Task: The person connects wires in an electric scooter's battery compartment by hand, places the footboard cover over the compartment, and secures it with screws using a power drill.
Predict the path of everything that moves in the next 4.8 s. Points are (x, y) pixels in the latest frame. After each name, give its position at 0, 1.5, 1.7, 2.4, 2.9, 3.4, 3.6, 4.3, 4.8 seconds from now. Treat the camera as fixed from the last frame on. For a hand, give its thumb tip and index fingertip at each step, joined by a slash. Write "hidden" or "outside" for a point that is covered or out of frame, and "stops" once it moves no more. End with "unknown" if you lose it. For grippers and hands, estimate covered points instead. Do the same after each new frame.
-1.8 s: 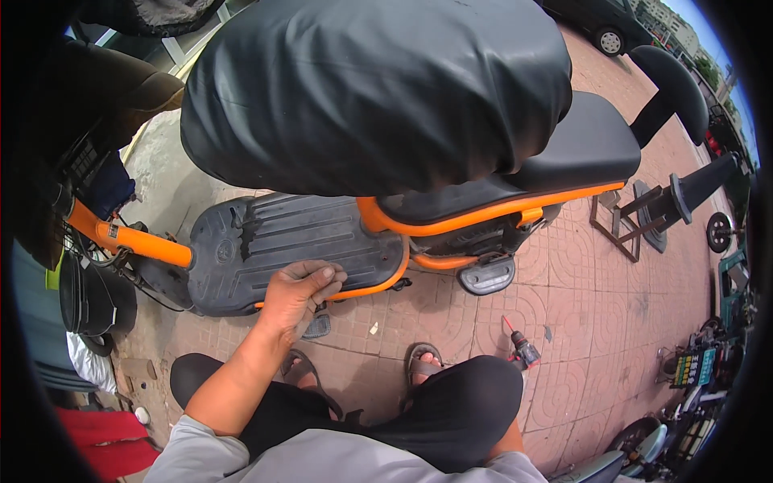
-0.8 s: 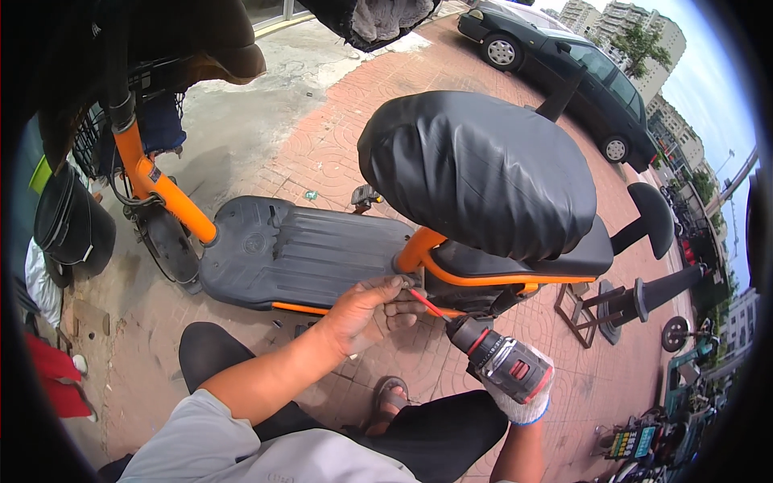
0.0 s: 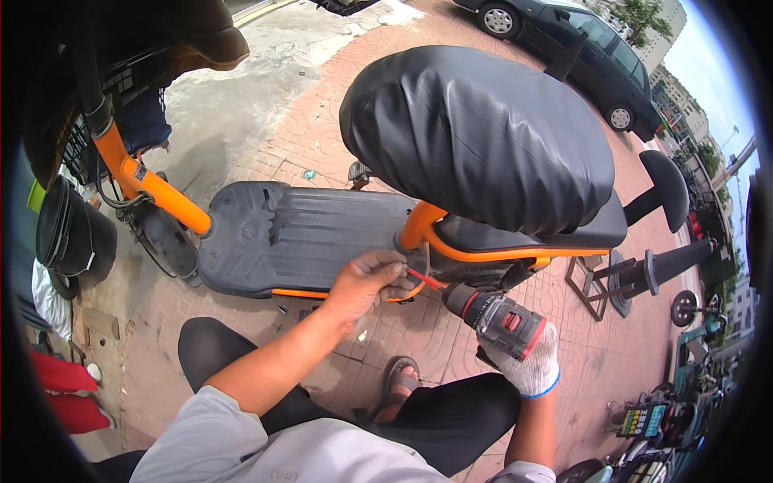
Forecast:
red and black cordless drill: (502, 324) (436, 247) (439, 249) (440, 252) (436, 252) (472, 297) (437, 319) (391, 232) (370, 221)
left hand: (398, 264)/(407, 262) (400, 278)/(409, 267) (400, 279)/(412, 268) (398, 279)/(411, 268) (396, 277)/(404, 267) (361, 233)/(363, 217) (334, 181)/(331, 168) (306, 208)/(298, 194) (213, 399)/(212, 397)
right hand: (483, 340)/(491, 322) (432, 269)/(451, 258) (435, 275)/(449, 265) (443, 276)/(451, 274) (444, 280)/(450, 272) (460, 321)/(458, 299) (430, 339)/(430, 323) (366, 251)/(368, 250) (354, 233)/(351, 238)

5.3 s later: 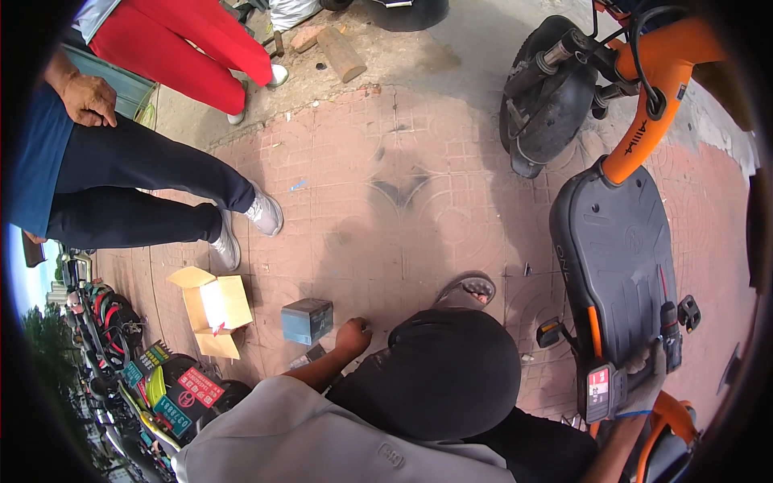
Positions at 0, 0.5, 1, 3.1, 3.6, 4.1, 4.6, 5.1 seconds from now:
red and black cordless drill: (662, 350) (655, 339) (654, 348) (511, 474) (511, 474) (511, 474) (494, 462) hidden
small dark screw: hidden hidden hidden hidden hidden hidden outside (646, 334)
left hand: (369, 332)/(365, 325) (382, 283)/(381, 277) (596, 262)/(607, 256) unknown
right hand: (660, 344)/(653, 339) (648, 335)/(639, 331) (648, 343)/(640, 339) (551, 460)/(556, 466) (569, 457)/(568, 455) (562, 461)/(564, 460) (493, 466)/(493, 474) (544, 460)/(552, 464)

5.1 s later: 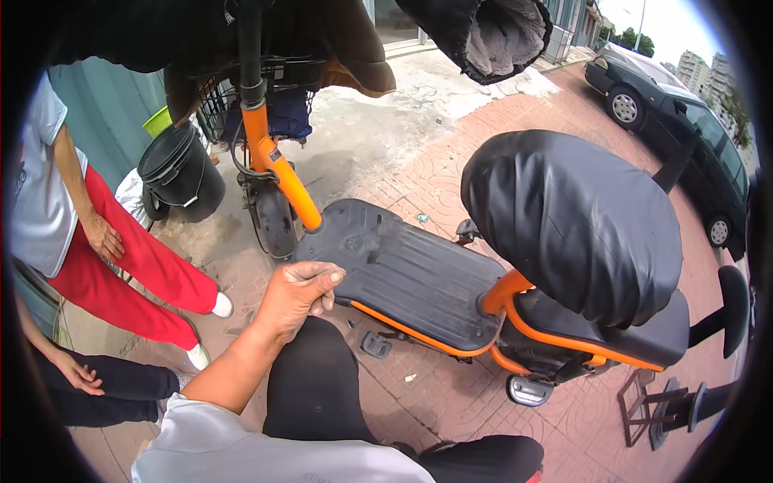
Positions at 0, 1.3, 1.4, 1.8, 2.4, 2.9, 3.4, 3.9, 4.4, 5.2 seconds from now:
red and black cordless drill: hidden (395, 281) (395, 277) (399, 235) (362, 184) (339, 170) (330, 167) (334, 171) (323, 175) (349, 173)
small dark screw: (339, 277) (336, 230) (337, 229) (347, 219) (352, 216) hidden hidden hidden hidden hidden
left hand: (336, 273)/(339, 276) (326, 228)/(342, 227) (327, 227)/(342, 227) (342, 216)/(356, 215) (362, 211)/(366, 205) (367, 211)/(371, 202) (370, 211)/(367, 206) (365, 242)/(372, 235) (314, 368)/(315, 366) (341, 466)/(336, 459)
right hand: (512, 423)/(532, 419) (378, 301)/(382, 292) (378, 299)/(382, 289) (382, 261)/(392, 250) (362, 207)/(368, 206) (346, 197)/(351, 196) (346, 190)/(352, 189) (358, 195)/(360, 194) (346, 195)/(351, 197) (361, 190)/(364, 186)

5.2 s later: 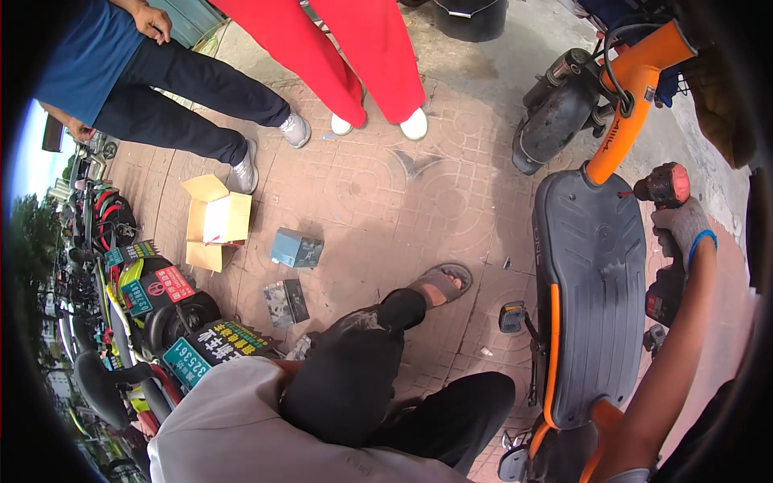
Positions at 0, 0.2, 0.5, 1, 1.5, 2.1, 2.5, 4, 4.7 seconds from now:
red and black cordless drill: (665, 191) (668, 188) (662, 182) (663, 181) (667, 186) (672, 189) (695, 182) (449, 315) (484, 307)
small dark screw: hidden hidden hidden hidden hidden hidden hidden (377, 235) (549, 143)
left hand: (353, 342)/(356, 332) (362, 346)/(365, 335) (360, 355)/(361, 343) (341, 407)/(338, 395) (345, 373)/(344, 367) (320, 272)/(320, 270) (317, 268)/(316, 271) (370, 234)/(383, 232) (429, 332)/(458, 255)
right hand: (658, 217)/(662, 217) (658, 214)/(663, 212) (656, 209)/(660, 206) (657, 204)/(661, 203) (657, 211)/(661, 209) (667, 214)/(671, 212) (689, 199)/(692, 208) (422, 327)/(426, 310) (424, 310)/(463, 282)

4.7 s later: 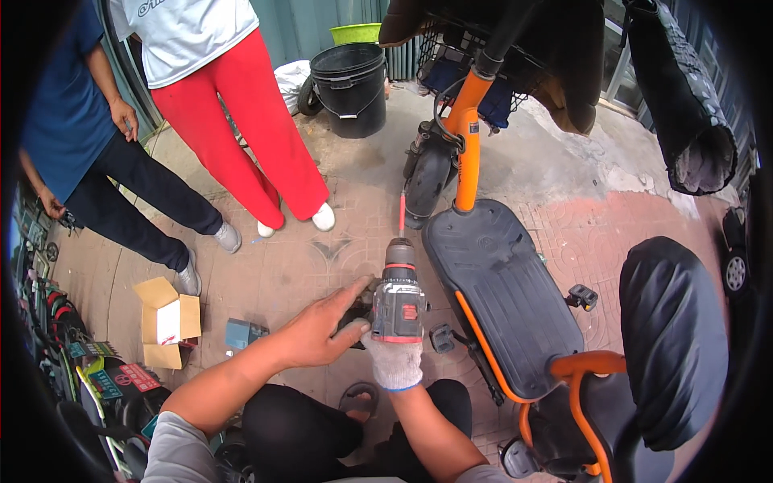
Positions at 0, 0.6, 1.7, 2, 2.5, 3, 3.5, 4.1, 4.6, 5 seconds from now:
red and black cordless drill: (397, 309) (330, 253) (414, 301) (419, 305) (417, 303) (418, 303) (419, 300) (419, 297) (423, 295) (426, 296)
small dark screw: (403, 190) (404, 203) (459, 262) (463, 261) (456, 262) (454, 258) (451, 257) (451, 257) (455, 255) (460, 255)
left hand: (359, 325)/(362, 269) (338, 264)/(344, 264) (426, 312)/(421, 313) (429, 318)/(425, 318) (428, 316)/(424, 316) (429, 312)/(427, 315) (428, 306)/(428, 312) (428, 305)/(425, 311) (430, 302)/(431, 307) (432, 305)/(435, 307)
right hand: (356, 322)/(377, 296) (362, 280)/(362, 252) (462, 220)/(473, 217) (466, 216)/(475, 215) (463, 216)/(475, 212) (462, 218)/(476, 212) (462, 233)/(466, 213) (464, 227)/(471, 210) (468, 227)/(478, 208) (468, 236)/(467, 211)

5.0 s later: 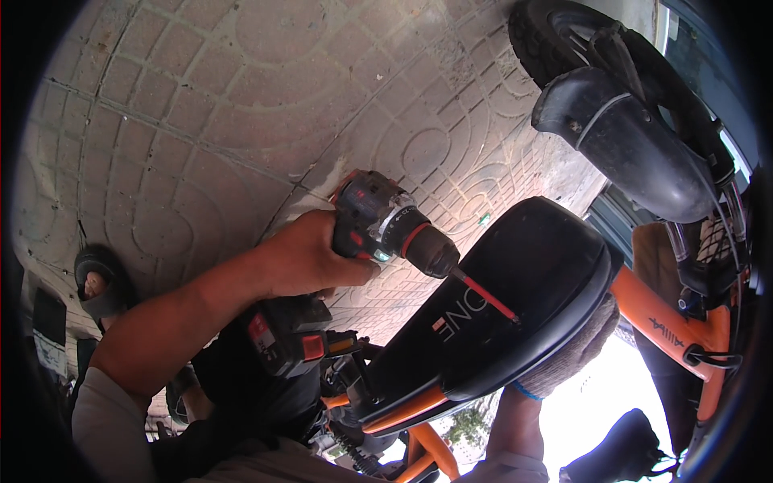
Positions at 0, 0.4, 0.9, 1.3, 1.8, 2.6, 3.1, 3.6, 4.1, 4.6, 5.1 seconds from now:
red and black cordless drill: (370, 220) (368, 225) (204, 109) (124, 45) (116, 44) (116, 44) (116, 44) (49, 216) (118, 441) (120, 470) (119, 426)
left hand: (372, 278)/(368, 265) (376, 284)/(369, 271) (221, 192)/(203, 169) (69, 171)/(62, 140) (86, 288)/(83, 281) (60, 205)/(62, 201) unknown
right hand: (552, 305)/(596, 283) (552, 303)/(594, 285) (589, 280)/(583, 276) (582, 257)/(580, 257) (594, 232)/(591, 226) (591, 252)/(584, 251) (111, 87)/(225, 49) (62, 239)/(68, 216) (117, 436)/(73, 322) (133, 459)/(74, 349) (94, 399)/(83, 370)

